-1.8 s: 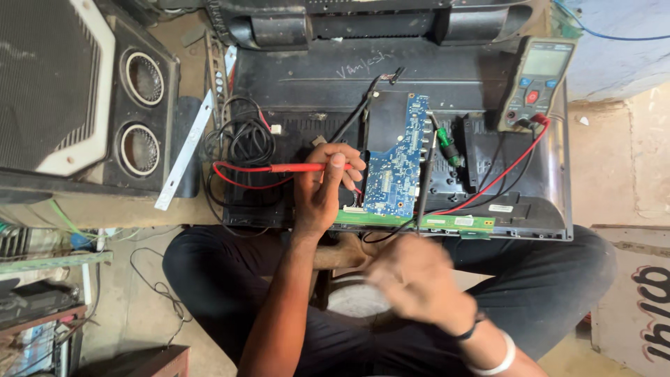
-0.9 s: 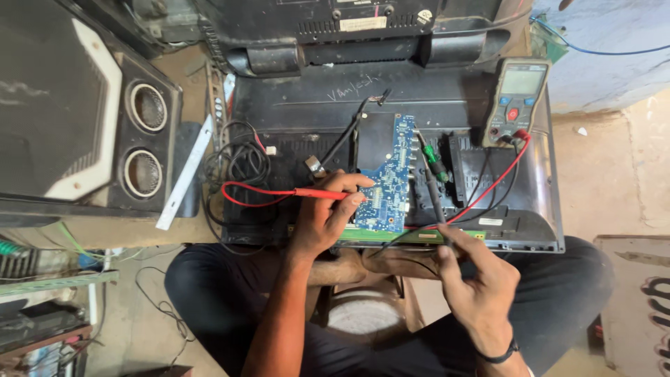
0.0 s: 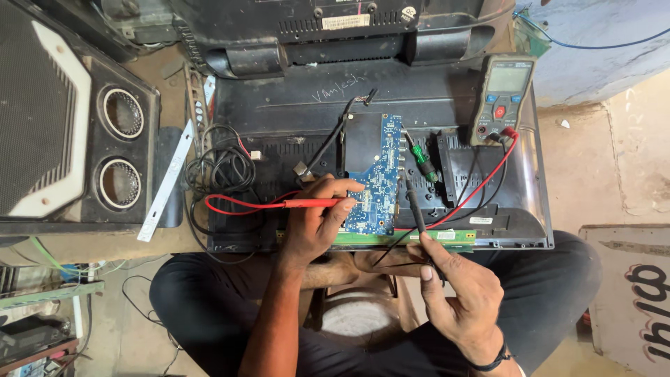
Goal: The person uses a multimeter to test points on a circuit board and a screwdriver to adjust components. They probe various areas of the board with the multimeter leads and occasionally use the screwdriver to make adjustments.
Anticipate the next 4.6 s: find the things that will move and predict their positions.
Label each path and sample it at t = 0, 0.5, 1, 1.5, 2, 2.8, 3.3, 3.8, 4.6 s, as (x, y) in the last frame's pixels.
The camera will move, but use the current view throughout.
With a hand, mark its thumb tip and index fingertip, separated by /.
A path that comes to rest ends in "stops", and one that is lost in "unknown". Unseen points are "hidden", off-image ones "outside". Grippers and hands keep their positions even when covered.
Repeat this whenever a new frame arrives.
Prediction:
red multimeter probe: (319, 202) (318, 202) (318, 204) (324, 208) (330, 212) (326, 205) (325, 202) (309, 193) (322, 194)
black multimeter probe: (416, 212) (408, 208) (405, 203) (403, 207) (404, 209) (400, 207) (403, 216) (408, 206) (423, 201)
blue circuit board: (374, 173) (374, 173) (374, 173) (374, 173) (374, 173) (374, 173) (374, 173) (376, 162) (397, 144)
left hand: (352, 197)/(356, 188) (354, 197)/(358, 188) (353, 198)/(350, 203) (359, 206)/(355, 199) (364, 217)/(362, 207) (361, 214)/(360, 213) (361, 210)/(358, 210) (343, 198)/(347, 198) (348, 203)/(359, 191)
right hand: (427, 261)/(428, 231) (417, 258)/(415, 230) (418, 238)/(412, 214) (414, 245)/(409, 226) (412, 249)/(409, 229) (400, 254)/(395, 234) (380, 236)/(395, 198) (379, 224)/(402, 180) (389, 213)/(420, 183)

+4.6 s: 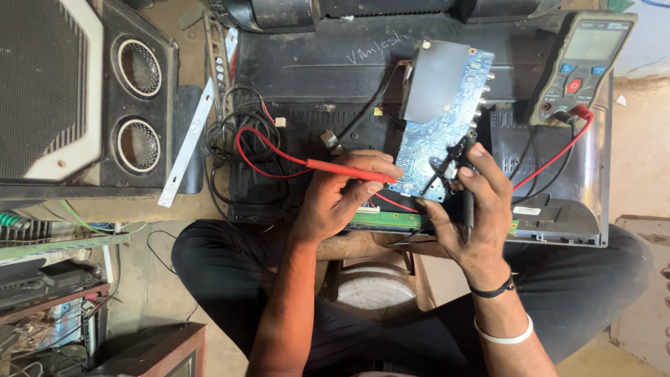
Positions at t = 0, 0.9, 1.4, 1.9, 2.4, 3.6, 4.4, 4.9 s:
red multimeter probe: (350, 172) (353, 169) (354, 174) (355, 172) (358, 176) (363, 189) (358, 180) (362, 187)
left hand: (379, 185)/(392, 171) (381, 179)/(389, 170) (384, 182)/(393, 171) (386, 182)/(392, 172) (389, 187)/(394, 175) (392, 194)/(400, 180) stops

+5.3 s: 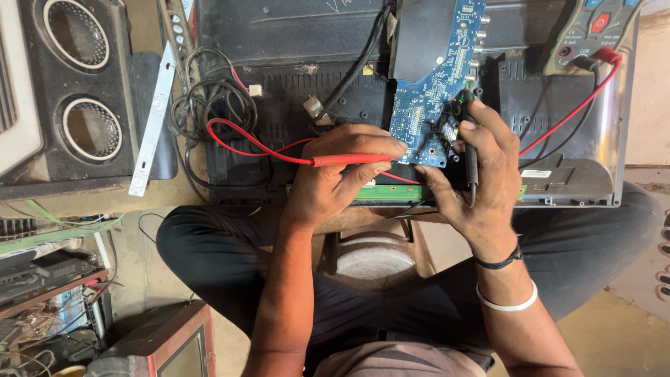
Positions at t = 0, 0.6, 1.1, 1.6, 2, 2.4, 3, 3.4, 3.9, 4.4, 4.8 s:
red multimeter probe: (354, 159) (335, 143) (340, 145) (332, 144) (332, 140) (342, 164) (345, 156) (344, 151) (344, 153) (354, 164) (334, 142)
blue circuit board: (432, 80) (428, 82) (427, 82) (427, 81) (425, 83) (422, 86) stops
left hand: (389, 164)/(397, 151) (373, 144)/(381, 126) (375, 145)/(381, 127) (366, 136)/(372, 115) (368, 140)/(373, 119) (379, 153)/(385, 134) (379, 151)/(385, 133) (378, 151)/(383, 136) (382, 151)/(386, 134) (390, 163)/(395, 146) (374, 145)/(379, 130)

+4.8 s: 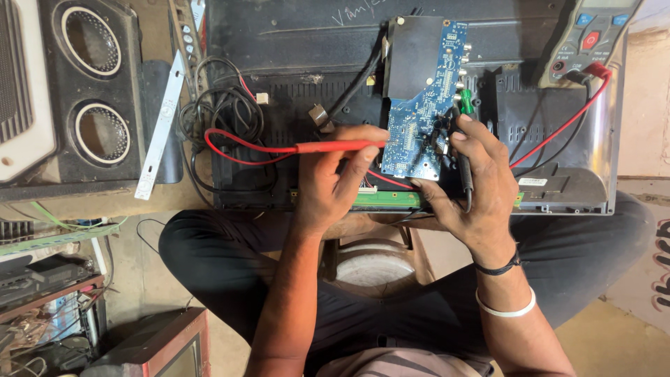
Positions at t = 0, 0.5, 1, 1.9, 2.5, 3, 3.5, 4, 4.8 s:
red multimeter probe: (339, 147) (339, 155) (341, 152) (334, 146) (335, 147) (335, 145) (339, 149) (350, 162) (343, 151)

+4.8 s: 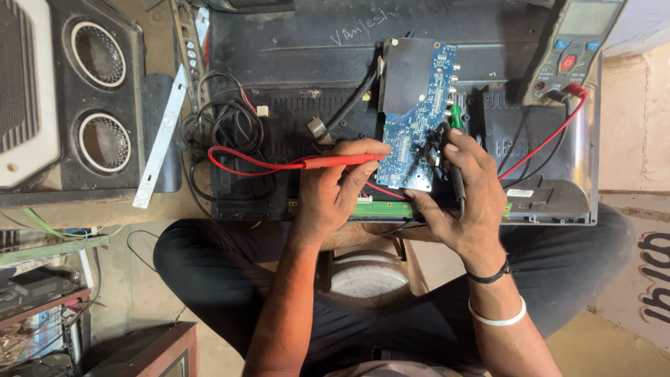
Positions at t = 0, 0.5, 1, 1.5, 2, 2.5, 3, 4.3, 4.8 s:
red multimeter probe: (342, 160) (339, 166) (342, 171) (331, 165) (329, 166) (330, 165) (343, 171) (337, 155) (339, 154)
left hand: (375, 161)/(382, 147) (373, 161)/(377, 143) (375, 164)/(379, 145) (366, 156)/(369, 140) (366, 156)/(367, 140) (365, 157)/(367, 141) (372, 168)/(379, 140) (361, 157)/(361, 147) (362, 158)/(364, 146)

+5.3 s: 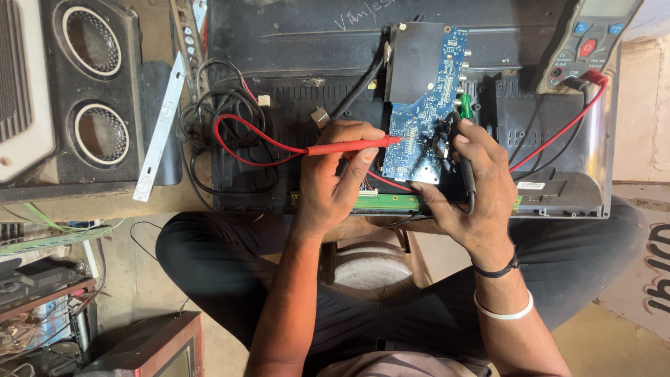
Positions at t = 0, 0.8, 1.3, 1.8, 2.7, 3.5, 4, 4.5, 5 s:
red multimeter probe: (353, 146) (358, 148) (360, 149) (349, 144) (349, 141) (344, 138) stops
black multimeter probe: (466, 167) (466, 168) (465, 168) (464, 168) (466, 168) (456, 175) (465, 174) (456, 177) (455, 177)
left hand: (372, 149)/(378, 134) (376, 152)/(380, 134) (378, 152)/(383, 134) (368, 144)/(372, 128) (368, 143)/(374, 126) (364, 143)/(368, 128) stops
right hand: (417, 181)/(460, 137) (415, 181)/(459, 139) (415, 180)/(459, 138) (417, 181)/(460, 139) (415, 182)/(462, 141) (418, 184)/(450, 161) (420, 184)/(459, 163) (416, 182)/(447, 165) (414, 184)/(447, 163)

